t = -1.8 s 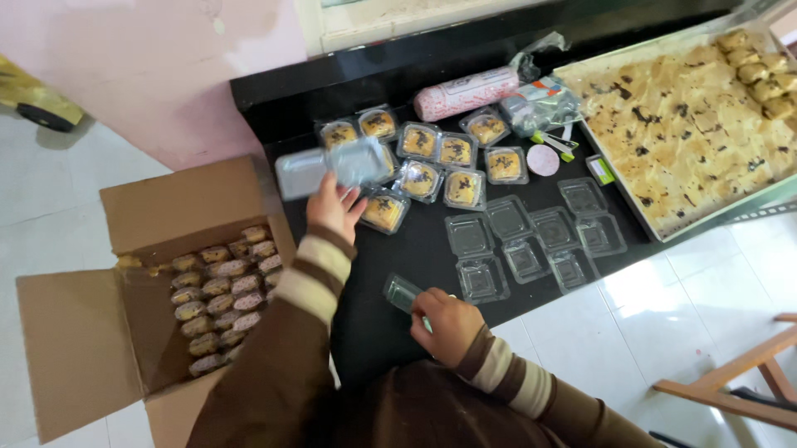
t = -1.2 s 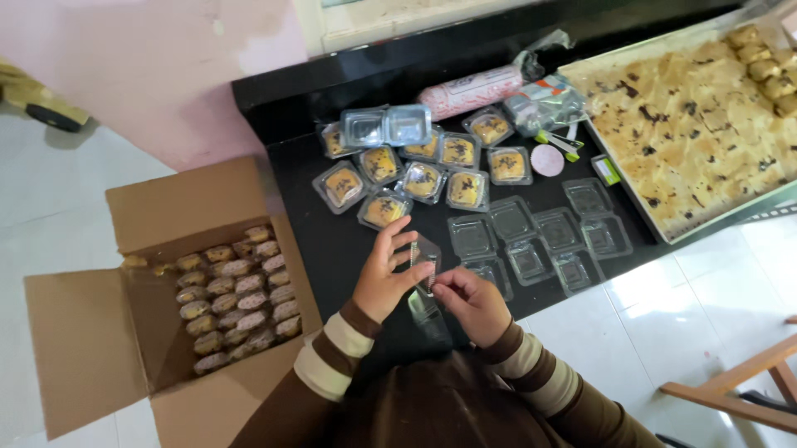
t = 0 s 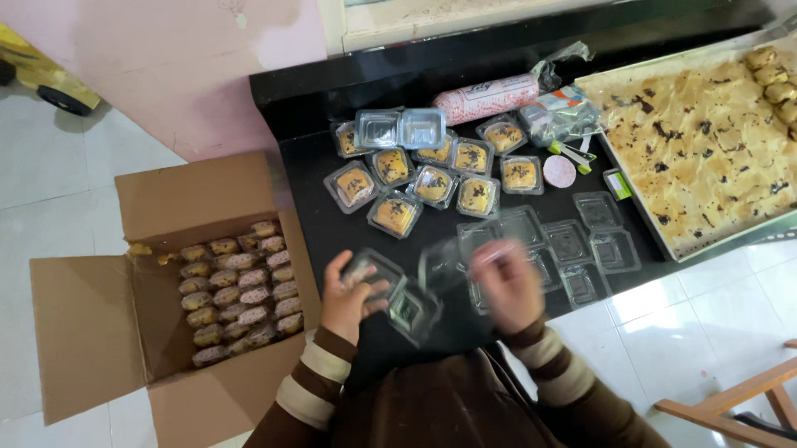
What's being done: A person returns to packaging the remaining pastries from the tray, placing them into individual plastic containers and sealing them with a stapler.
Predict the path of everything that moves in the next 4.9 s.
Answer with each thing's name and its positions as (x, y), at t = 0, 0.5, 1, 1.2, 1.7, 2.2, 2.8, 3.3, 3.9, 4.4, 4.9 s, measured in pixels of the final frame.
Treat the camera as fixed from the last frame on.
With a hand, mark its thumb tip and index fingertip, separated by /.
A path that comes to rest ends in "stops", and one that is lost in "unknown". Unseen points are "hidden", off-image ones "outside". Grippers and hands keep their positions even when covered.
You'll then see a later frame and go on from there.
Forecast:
clear hinged plastic container: (394, 295) (411, 312) (421, 310) (431, 300) stops
clear hinged plastic container: (451, 261) (397, 128) hidden hidden hidden hidden hidden hidden hidden hidden hidden
round paper liner: hidden hidden hidden hidden hidden hidden (490, 301) (479, 281) (497, 284) stops
round paper liner: (559, 172) (559, 172) (555, 168) (565, 168) (525, 301) (542, 286) (530, 306) (546, 269) stops
left hand: (368, 292)/(347, 254) (390, 302)/(367, 274) (388, 291)/(372, 261) (403, 278)/(381, 251) (489, 298)/(472, 272) (412, 306)/(401, 286) (482, 303)/(481, 291) (469, 276)/(460, 258) (419, 304)/(404, 294) (432, 313)/(421, 305) (441, 304)/(429, 294)
right hand: (479, 255)/(482, 256) (417, 155)/(408, 146) (540, 189)/(547, 171) (545, 187)/(552, 186) (501, 320)/(518, 306) (513, 298)/(516, 295) (500, 316)/(515, 305) (534, 283)/(527, 272) (571, 82)/(565, 88) (515, 86)/(511, 91) (518, 80)/(513, 89)

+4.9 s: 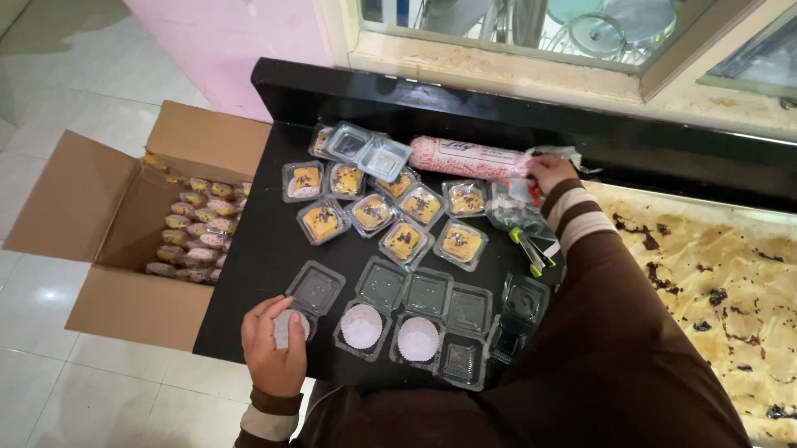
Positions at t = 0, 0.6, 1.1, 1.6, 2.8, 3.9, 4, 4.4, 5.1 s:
stack of pink patterned paper liners: hidden (450, 357) (436, 385) (418, 410) (428, 386) (475, 347) (518, 295) (559, 182) (559, 182)
round paper liner: hidden hidden hidden (435, 391) (454, 352) stops
left hand: (293, 315)/(291, 301) (419, 378)/(420, 331) (429, 394)/(439, 355) (425, 390)/(431, 368) (434, 375)/(438, 358) (442, 376)/(446, 348) (426, 358)/(432, 340) (444, 354)/(450, 345) (490, 402)/(493, 389)
right hand: (531, 161)/(525, 168) (472, 356)/(466, 351) (437, 410)/(440, 410) (436, 412)/(453, 412) (442, 399)/(453, 401) (485, 335)/(477, 331) (517, 299)/(517, 307) (617, 305)/(617, 290) outside

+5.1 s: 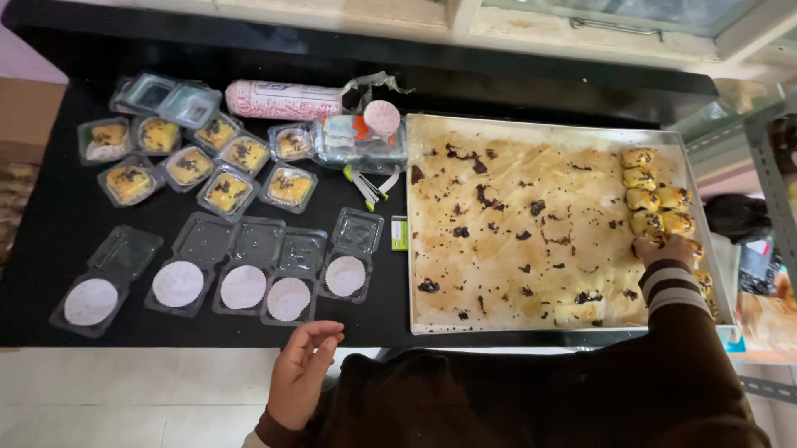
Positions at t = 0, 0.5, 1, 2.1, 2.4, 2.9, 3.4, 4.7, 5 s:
golden pastry with chocolate sprinkles: (650, 245) (641, 274) (354, 270) (365, 278) stops
golden pastry with chocolate sprinkles: (701, 306) (701, 306) (701, 306) (701, 306) (699, 305) (682, 306) (310, 310) (296, 298) (296, 298)
left hand: (330, 341)/(338, 329) (301, 321)/(305, 306) (249, 316)/(259, 304) (281, 317)/(285, 298) (291, 324)/(296, 305) (271, 326)/(275, 308) (278, 331)/(276, 321) (268, 303)/(268, 299) (284, 305)/(284, 301)
right hand: (637, 242)/(664, 245) (621, 257)/(637, 270) (355, 269)/(380, 264) (664, 302)/(713, 309) (680, 304)/(708, 316) (657, 296)/(699, 314) (315, 318)/(346, 292) (690, 297)/(715, 297) (677, 281)/(718, 275)

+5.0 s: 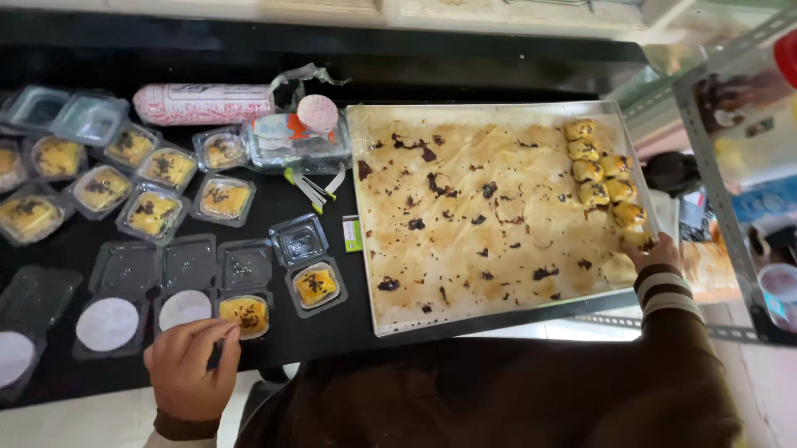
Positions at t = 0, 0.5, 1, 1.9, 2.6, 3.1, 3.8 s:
golden pastry with chocolate sprinkles: (636, 239) (656, 249) (366, 274) (184, 321) stops
golden pastry with chocolate sprinkles: (628, 214) (628, 214) (628, 214) (628, 214) (628, 214) (663, 222) (304, 320)
left hand: (233, 328)/(233, 323) (198, 339)/(200, 338) (173, 362)/(157, 344) (110, 378)/(99, 364) (113, 323)/(103, 313) (123, 322)/(116, 314) outside
right hand: (625, 246)/(660, 236) (645, 236)/(671, 236) (381, 281)/(392, 256) (259, 294)/(284, 270) (630, 237)/(659, 233) (655, 224)/(680, 228) (324, 327)/(348, 294)

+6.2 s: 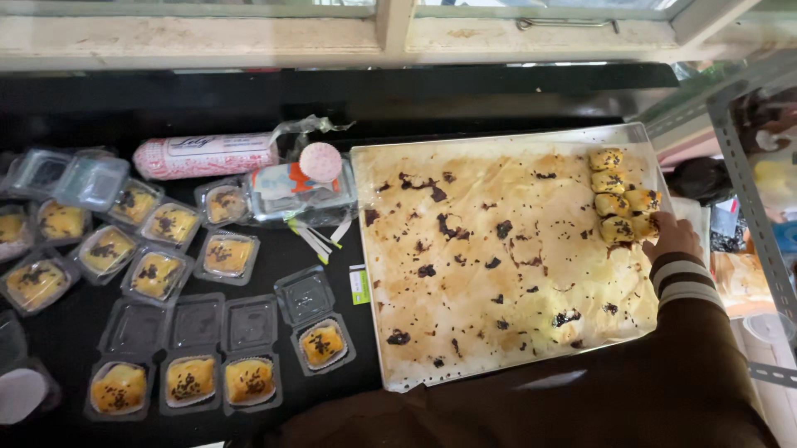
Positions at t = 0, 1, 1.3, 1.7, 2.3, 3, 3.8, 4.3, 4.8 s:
clear hinged plastic container: hidden (28, 352) (57, 331) (83, 341) (52, 353) outside (18, 421) outside (125, 407)
round paper liner: hidden (41, 374) (81, 345) (123, 356) hidden hidden hidden hidden hidden
golden pastry with chocolate sprinkles: (646, 227) (637, 287) (448, 324) outside outside outside outside outside (84, 418)
green and white stapler: (310, 239) (310, 239) (310, 239) (310, 239) (310, 239) (310, 239) (310, 239) (310, 239) (331, 217)
right hand: (647, 245)/(654, 217) (621, 291)/(649, 282) (464, 325)/(478, 307) (84, 409)/(77, 363) (77, 393)/(65, 370) (107, 391)/(117, 382) (93, 390)/(99, 386) (181, 401)/(187, 395) (345, 230)/(352, 212)

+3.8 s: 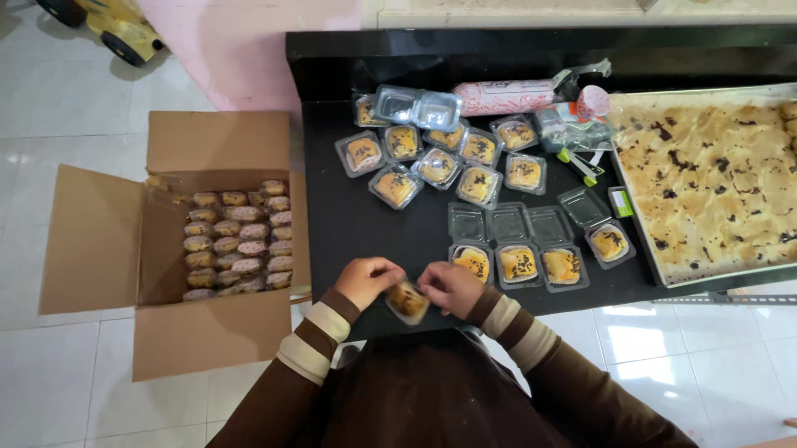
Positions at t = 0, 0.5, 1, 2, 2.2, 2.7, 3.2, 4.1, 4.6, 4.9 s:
clear hinged plastic container: (407, 300) (531, 308) (616, 237) (555, 239) (514, 242) (390, 240) (387, 204) stops
clear hinged plastic container: (468, 244) (468, 244) (468, 244) (468, 244) (468, 244) (468, 244) (468, 244) (439, 291) (431, 308) (430, 311)
golden pastry with chocolate sprinkles: (471, 264) (471, 264) (471, 264) (471, 264) (471, 264) (471, 264) (471, 264) (439, 290) (431, 307) (430, 311)
golden pastry with chocolate sprinkles: (407, 300) (531, 308) (615, 237) (524, 240) (507, 240) (390, 240) (388, 205) stops
green and white stapler: (578, 165) (578, 165) (558, 168) (573, 217) (526, 230) (524, 253) (487, 314) (478, 297) (457, 280) (465, 285)
left hand: (402, 274)/(402, 270) (496, 292)/(492, 288) (544, 246)/(541, 246) (521, 255)/(516, 254) (495, 259)/(491, 260) (368, 245)/(368, 243) (413, 272)/(420, 270) (442, 305)/(430, 271) (436, 283)/(432, 282) (429, 292)/(425, 293)
right hand: (421, 291)/(424, 290) (517, 293)/(517, 290) (561, 182)/(566, 167) (549, 212)/(538, 229) (501, 227)/(510, 237) (498, 251)/(497, 275) (474, 297)/(472, 302) (457, 296)/(457, 294) (442, 295)/(453, 289) (444, 299)/(451, 301)

